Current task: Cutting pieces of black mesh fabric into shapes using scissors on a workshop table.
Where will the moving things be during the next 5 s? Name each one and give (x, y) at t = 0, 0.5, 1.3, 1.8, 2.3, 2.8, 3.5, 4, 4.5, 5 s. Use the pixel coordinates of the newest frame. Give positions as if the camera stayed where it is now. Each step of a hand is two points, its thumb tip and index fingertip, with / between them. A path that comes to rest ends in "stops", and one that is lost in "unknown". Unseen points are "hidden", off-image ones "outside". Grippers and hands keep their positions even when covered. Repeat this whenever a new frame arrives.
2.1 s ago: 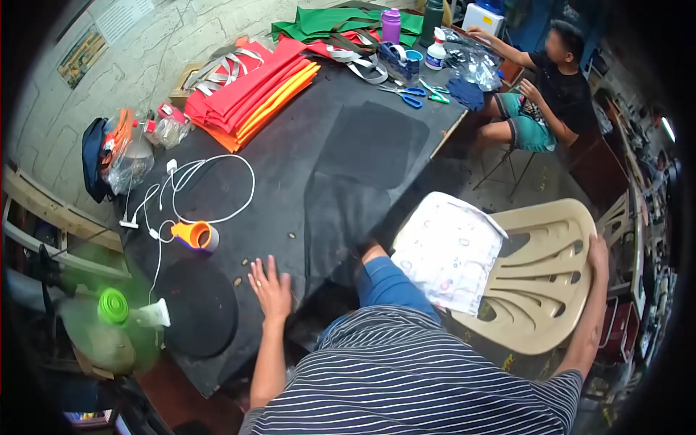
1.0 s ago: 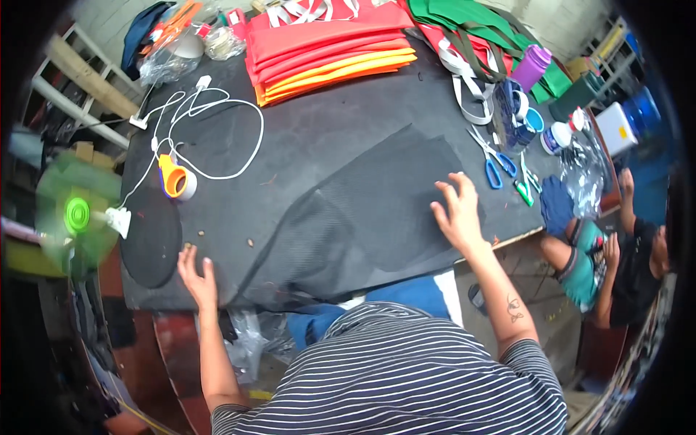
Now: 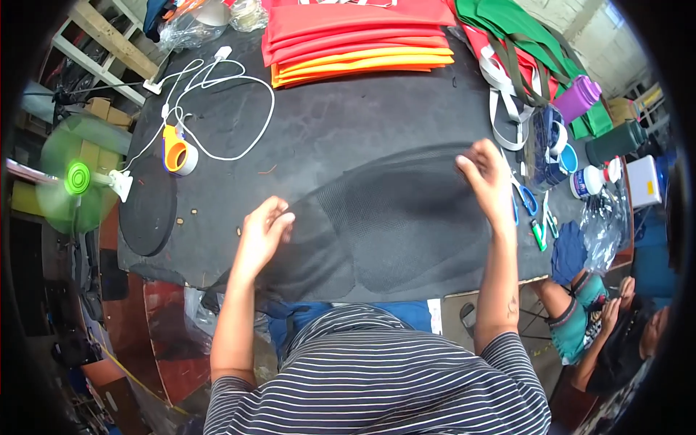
long black mesh fabric: (359, 223) (377, 236) (353, 218) (346, 229) (358, 231) (348, 240) (345, 243) (340, 242) stops
blue-handled scissors: (521, 194) (521, 194) (506, 183) (501, 182) (514, 193) (380, 241) (362, 221) (362, 229) (358, 231) (356, 232)
left hand: (292, 217)/(287, 215) (316, 202)/(314, 204) (314, 176)/(314, 175) (309, 178)/(309, 182) (333, 183)/(334, 186) (335, 183)/(337, 186) (336, 183)/(341, 185) (334, 181)/(337, 188) (335, 184)/(334, 192) (334, 186)/(332, 193)
right hand: (461, 158)/(470, 159) (487, 174)/(489, 169) (507, 193)/(516, 188) (505, 201)/(506, 198) (517, 202)/(527, 201) (387, 248)/(369, 264) (360, 224)/(359, 243) (356, 236)/(359, 250) (350, 240)/(356, 251) (347, 242)/(357, 251)

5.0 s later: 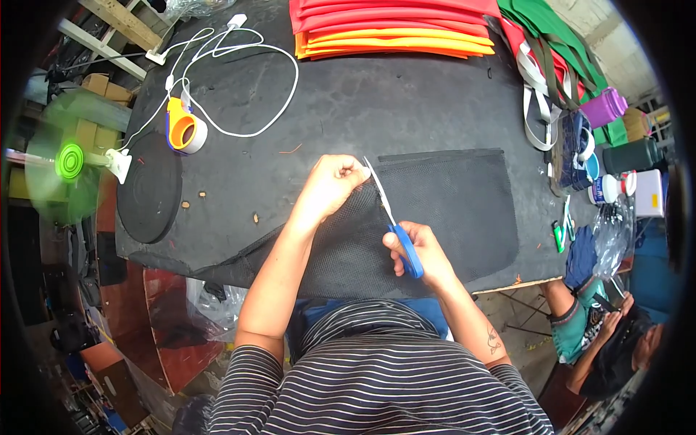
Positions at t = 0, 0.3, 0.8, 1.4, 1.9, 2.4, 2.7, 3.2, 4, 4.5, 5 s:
long black mesh fabric: (359, 234) (358, 236) (311, 257) (416, 300) (407, 190) (396, 217) (384, 208) (400, 199) (391, 217) (412, 250) (418, 234)
blue-handled scissors: (395, 226) (424, 202) (461, 257) hidden hidden (546, 206) (554, 222) stops
left hand: (368, 173)/(365, 180) (368, 179)/(367, 180) (263, 244)/(268, 240) (348, 283)/(348, 289) (349, 234)/(392, 160) (350, 215)/(352, 190) (339, 228)/(342, 204) (338, 202)/(345, 223) (338, 205)/(336, 208) (358, 235)/(356, 242) (347, 233)/(352, 196)
right hand: (382, 236)/(390, 245) (389, 220)/(406, 206) (439, 147)/(444, 115) (644, 227)/(655, 196) (622, 157)/(633, 141) (536, 217)/(551, 204) (477, 156)/(485, 136) (489, 126)/(492, 120) (466, 169)/(480, 170) (555, 189)/(560, 182) (600, 219)/(586, 210)

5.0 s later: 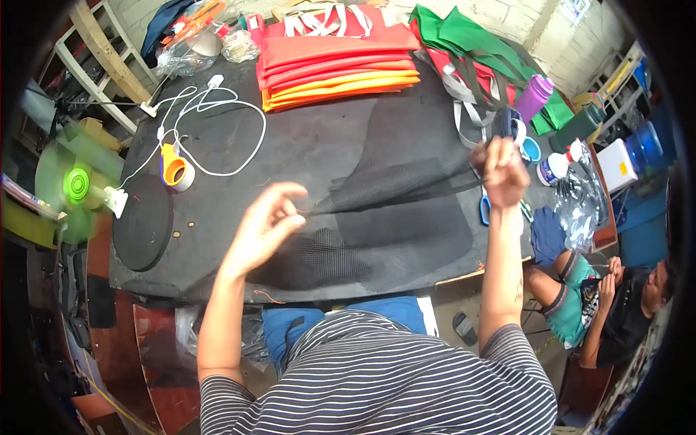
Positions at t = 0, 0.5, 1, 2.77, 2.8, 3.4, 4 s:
long black mesh fabric: (353, 212) (354, 219) (363, 204) (351, 237) (349, 238) (340, 235) (332, 235)
blue-handled scissors: (485, 202) (485, 202) (485, 202) (492, 194) (492, 194) (491, 186) (358, 229)
left hand: (303, 224)/(304, 196) (304, 208)/(304, 214) (282, 179)/(279, 184) (322, 197)/(323, 201) (323, 196)/(325, 200) stops
right hand: (515, 165)/(504, 166) (453, 153)/(435, 135) (475, 125)/(472, 133) (493, 215)/(503, 201) (494, 220)/(505, 205) (486, 206)/(484, 201) (361, 241)/(362, 261)

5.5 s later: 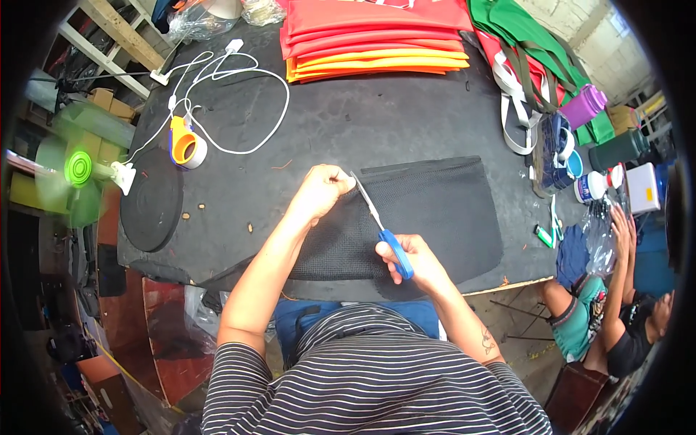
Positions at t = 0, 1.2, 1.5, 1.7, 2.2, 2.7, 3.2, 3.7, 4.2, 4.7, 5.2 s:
long black mesh fabric: (353, 234) (340, 312) (357, 264) (355, 239) (347, 237) (347, 240) (345, 239) (343, 238) (340, 240) (335, 246) (305, 256)
blue-handled scissors: (384, 232) hidden (592, 177) (510, 150) (413, 220) (383, 221) (382, 220) (380, 224) (374, 223) (377, 220) (469, 109)
left hand: (349, 184)/(350, 189) (254, 274)/(256, 277) (336, 216)/(332, 218) (343, 178)/(343, 179) (345, 176)/(347, 180) (346, 177)/(349, 180) (347, 177)/(350, 181) (345, 174)/(344, 182) (344, 174)/(343, 182) (341, 178)/(341, 183) (303, 200)/(309, 207)
right hand: (377, 245)/(386, 260) (652, 141)/(639, 98) (556, 197)/(566, 174) (489, 162)/(499, 151) (415, 232)/(411, 249) (380, 229)/(386, 248) (377, 229)/(383, 246) (374, 236)/(382, 250) (367, 235)/(375, 248) (364, 234)/(375, 246) (418, 166)/(430, 131)

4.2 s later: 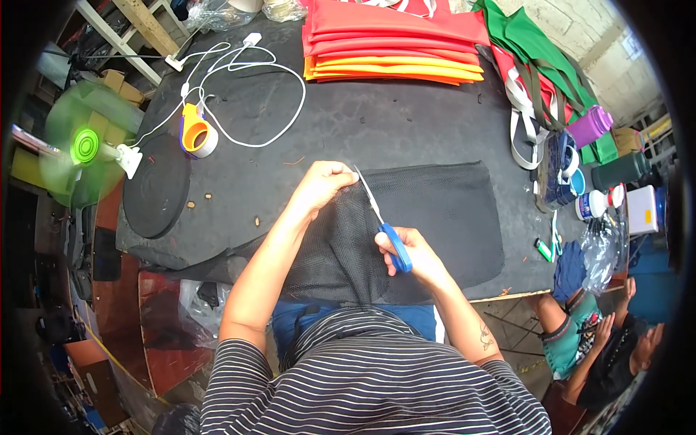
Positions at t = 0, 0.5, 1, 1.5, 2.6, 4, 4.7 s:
long black mesh fabric: (348, 239) (345, 245) (320, 251) (419, 329) (372, 241) (361, 241) (359, 245)
blue-handled scissors: (384, 225) (388, 222) (495, 131) hidden (522, 160) (390, 235) (387, 238)
left hand: (358, 175)/(356, 183) (356, 178)/(355, 183) (324, 195)/(327, 203) (352, 319)/(356, 313) (349, 190)/(347, 194) (357, 188)/(361, 190) (357, 188)/(358, 192)
right hand: (376, 237)/(383, 250) (375, 235)/(384, 248) (441, 170)/(452, 138) (667, 246)/(670, 213) (498, 175)/(509, 166) (378, 247)/(388, 263) (376, 250)/(384, 263)

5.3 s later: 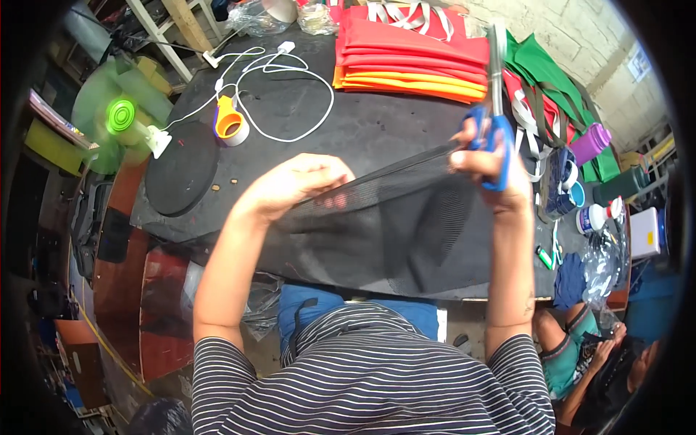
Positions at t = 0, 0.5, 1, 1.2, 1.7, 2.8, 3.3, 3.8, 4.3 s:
long black mesh fabric: (375, 228) (412, 246) (426, 242) (430, 264) (405, 233) (411, 223) (405, 228) (478, 257) (424, 235)
blue-handled scissors: (494, 120) (658, 158) (644, 195) (611, 186) (520, 192) (539, 195) stops
left hand: (343, 169)/(350, 187) (326, 235)/(334, 231) (391, 201)/(416, 179) (385, 252)/(395, 234) (372, 190)/(370, 186) (383, 208)/(383, 213) (385, 200)/(385, 200) (345, 298)/(360, 270) (375, 194)/(373, 196)
right hand: (457, 160)/(468, 132) (640, 176)/(633, 144) (628, 201)/(631, 183) (586, 208)/(592, 190) (519, 204)/(532, 197) (480, 176)/(485, 164) (441, 190)/(414, 173) (601, 247)/(603, 243) (501, 188)/(502, 183)

